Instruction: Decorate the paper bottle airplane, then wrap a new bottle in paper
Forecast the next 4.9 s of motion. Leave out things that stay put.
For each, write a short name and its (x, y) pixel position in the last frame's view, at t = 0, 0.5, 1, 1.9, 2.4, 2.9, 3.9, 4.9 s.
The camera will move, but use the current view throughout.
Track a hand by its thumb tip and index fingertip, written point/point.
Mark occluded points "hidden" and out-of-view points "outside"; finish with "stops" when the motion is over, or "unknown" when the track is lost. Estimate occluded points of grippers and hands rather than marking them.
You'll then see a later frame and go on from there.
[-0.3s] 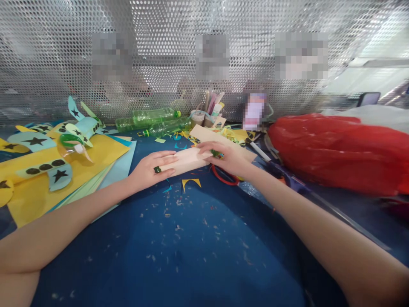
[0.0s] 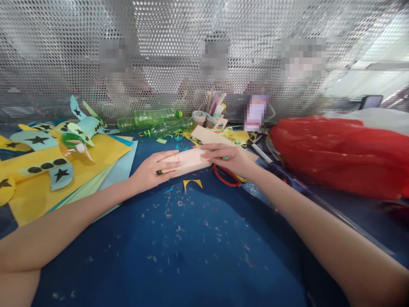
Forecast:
green bottle wrapped in cream paper: (189, 161) (187, 158) (186, 167) (187, 162) (187, 159) (188, 160) (183, 154) (183, 154)
blue hot glue gun: (289, 180) (289, 180) (289, 180) (289, 180) (284, 177) (300, 182) (196, 171) (184, 171)
left hand: (175, 171)/(181, 164) (169, 166)/(180, 160) (176, 178)/(182, 165) (175, 168)/(177, 151) (173, 167)/(170, 145) (173, 169)/(174, 148) (175, 168)/(172, 147) (174, 170)/(176, 153)
right hand: (209, 159)/(200, 157) (214, 164)/(202, 157) (188, 174)/(184, 157) (199, 159)/(198, 149) (273, 172)/(291, 187) (301, 195)/(300, 195) (184, 180)/(195, 195) (176, 177)/(191, 195)

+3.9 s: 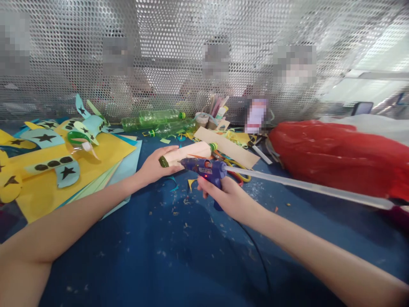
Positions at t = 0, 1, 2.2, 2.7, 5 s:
blue hot glue gun: (210, 170) (199, 169) (226, 158) (229, 156) (282, 180)
right hand: (194, 179)/(202, 193) (185, 175)/(199, 193) (211, 160)/(220, 179) (214, 159)/(222, 177) (273, 184)/(300, 203)

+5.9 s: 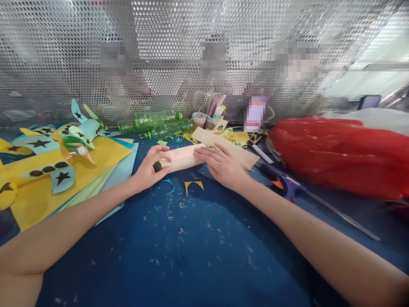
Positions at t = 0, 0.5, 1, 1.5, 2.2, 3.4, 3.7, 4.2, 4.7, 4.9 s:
green bottle wrapped in cream paper: (184, 158) (184, 158) (185, 157) (186, 158) (186, 155) (185, 158) (186, 158) (186, 158) (184, 152) (182, 141)
left hand: (168, 166)/(170, 162) (168, 165)/(170, 159) (168, 167)/(177, 159) (169, 168)/(180, 161) (169, 165)/(179, 158) (160, 162)/(165, 152) (168, 160)/(167, 154) (166, 164)/(167, 152) (164, 155)/(164, 148) (159, 147)/(164, 143)
right hand: (207, 162)/(193, 154) (201, 166)/(189, 153) (200, 167)/(188, 157) (200, 169)/(187, 159) (205, 161)/(207, 145) (199, 169)/(188, 157) (198, 170)/(187, 159) (199, 169)/(185, 160) (204, 161)/(208, 149) (200, 165)/(200, 161)

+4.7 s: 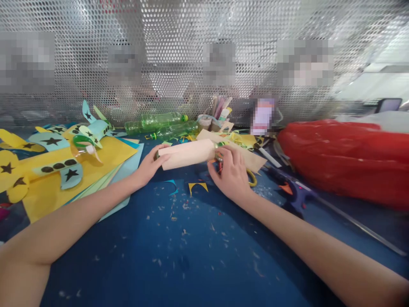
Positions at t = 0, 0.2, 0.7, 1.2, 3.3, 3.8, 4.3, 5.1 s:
green bottle wrapped in cream paper: (189, 153) (187, 141) (195, 154) (201, 168) (173, 148) (175, 149) (175, 149) (172, 152)
cream paper strip: (234, 148) (234, 148) (234, 148) (234, 148) (277, 105) (237, 135) (234, 141) (232, 145)
left hand: (169, 155)/(169, 148) (165, 147)/(170, 143) (183, 185)/(184, 156) (183, 187)/(185, 157) (162, 155)/(167, 148) (171, 162)/(176, 163) (171, 163)/(176, 163) (179, 174)/(184, 175)
right hand: (210, 162)/(213, 150) (205, 166)/(205, 162) (192, 181)/(196, 158) (191, 185)/(189, 171) (268, 130)/(283, 116) (249, 145)/(244, 140) (241, 150)/(237, 143) (259, 131)/(258, 125)

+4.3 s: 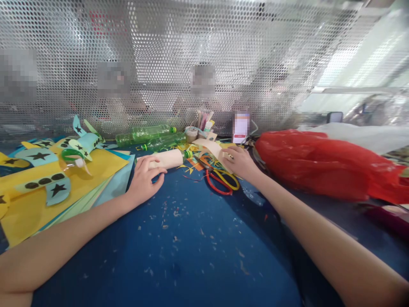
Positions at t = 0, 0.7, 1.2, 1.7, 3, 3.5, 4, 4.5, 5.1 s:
cream paper strip: (216, 150) (213, 154) (213, 154) (213, 154) (213, 154) (213, 154) (210, 158) (207, 160) (207, 160)
yellow paper strip: (228, 148) (228, 148) (228, 148) (226, 149) (167, 223) (182, 235) (185, 238) (188, 242) (194, 242)
white marker pen: (249, 164) (249, 164) (249, 164) (249, 164) (249, 164) (249, 164) (249, 164) (250, 164) (218, 160)
left hand: (162, 172)/(166, 173) (169, 182)/(174, 183) (170, 182)/(176, 182) (172, 181)/(176, 182) (166, 177)/(172, 171) (172, 189)/(177, 185) (172, 193)/(181, 191) (177, 199)/(181, 193) (174, 197)/(176, 194)
right hand: (224, 158)/(221, 152) (236, 142)/(235, 136) (226, 141)/(225, 139) (216, 141)/(218, 137) (175, 219)/(180, 234) (194, 190)/(198, 192) (221, 165)/(220, 168) (248, 162)/(248, 167) (216, 155)/(221, 157)

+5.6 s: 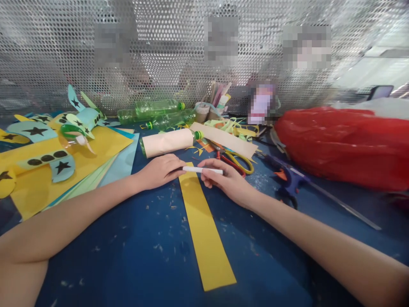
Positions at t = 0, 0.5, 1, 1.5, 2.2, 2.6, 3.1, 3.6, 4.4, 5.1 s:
yellow paper strip: (204, 227) (204, 227) (204, 227) (204, 227) (204, 225) (217, 238) stops
white marker pen: (203, 171) (205, 177) (203, 179) (202, 180) (218, 163) (216, 170) (214, 176) (215, 177) (221, 173) (229, 173)
left hand: (186, 171)/(187, 168) (190, 178)/(189, 173) (190, 181)/(186, 178) (190, 180)/(187, 180) (187, 179)/(187, 180) (202, 213)/(203, 205) stops
right hand: (202, 169)/(199, 167) (196, 181)/(193, 174) (195, 182)/(193, 177) (195, 183)/(193, 179) (215, 157)/(218, 164) (206, 164)/(214, 169) (205, 167)/(218, 173) (203, 170)/(216, 176) (212, 167)/(224, 172) (221, 167)/(236, 174)

